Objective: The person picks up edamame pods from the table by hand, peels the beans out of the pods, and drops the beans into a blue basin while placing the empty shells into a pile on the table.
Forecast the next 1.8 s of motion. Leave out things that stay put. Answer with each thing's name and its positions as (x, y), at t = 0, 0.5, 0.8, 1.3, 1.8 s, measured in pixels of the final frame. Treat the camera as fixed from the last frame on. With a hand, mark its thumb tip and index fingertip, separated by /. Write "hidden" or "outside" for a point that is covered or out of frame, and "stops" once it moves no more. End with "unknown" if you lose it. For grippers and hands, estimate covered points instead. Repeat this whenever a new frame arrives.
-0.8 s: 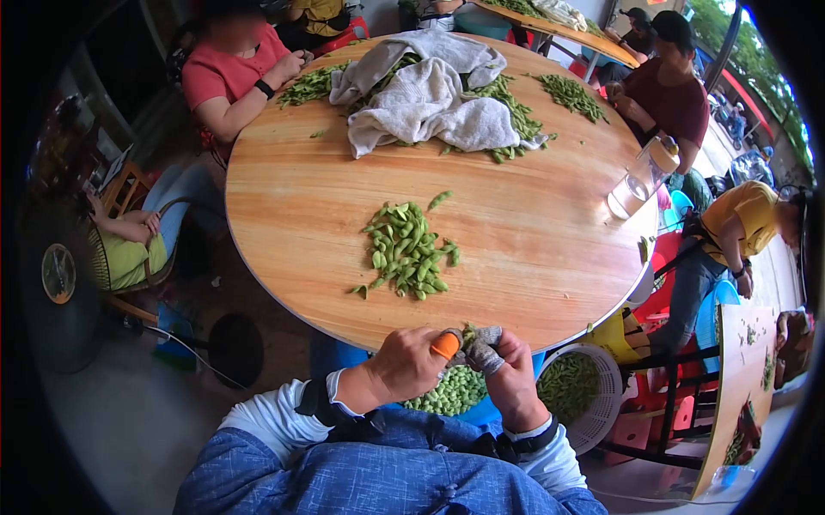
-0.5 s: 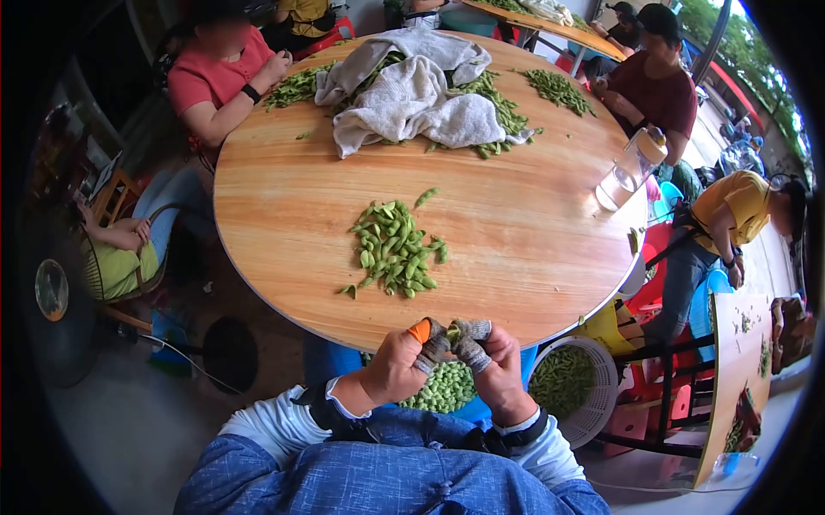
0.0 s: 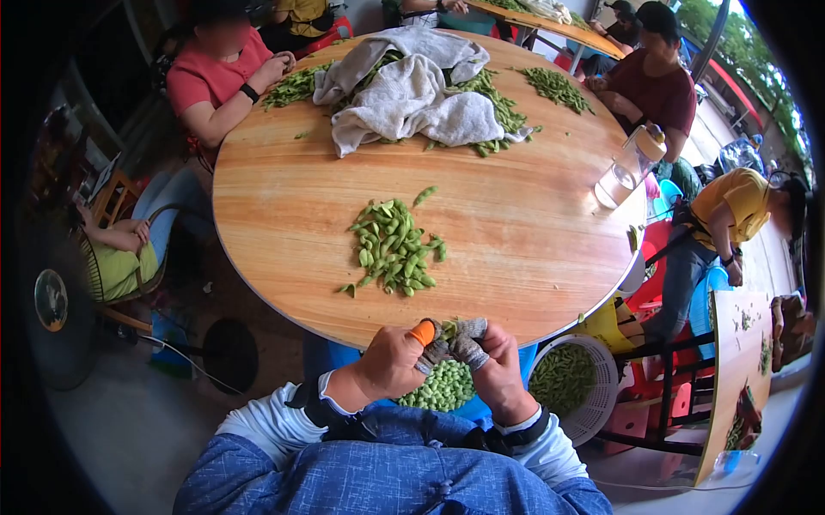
green edamame pod: (449, 331) (435, 339) (426, 338) (549, 289) (528, 268)
left hand: (436, 355)/(443, 338) (433, 355)/(431, 345) (425, 344)/(431, 336) (439, 363)/(448, 362) (418, 395)/(432, 389)
right hand: (456, 343)/(449, 332) (446, 355)/(441, 344) (440, 353)/(440, 341) (549, 311)/(553, 293) (425, 327)/(416, 307)

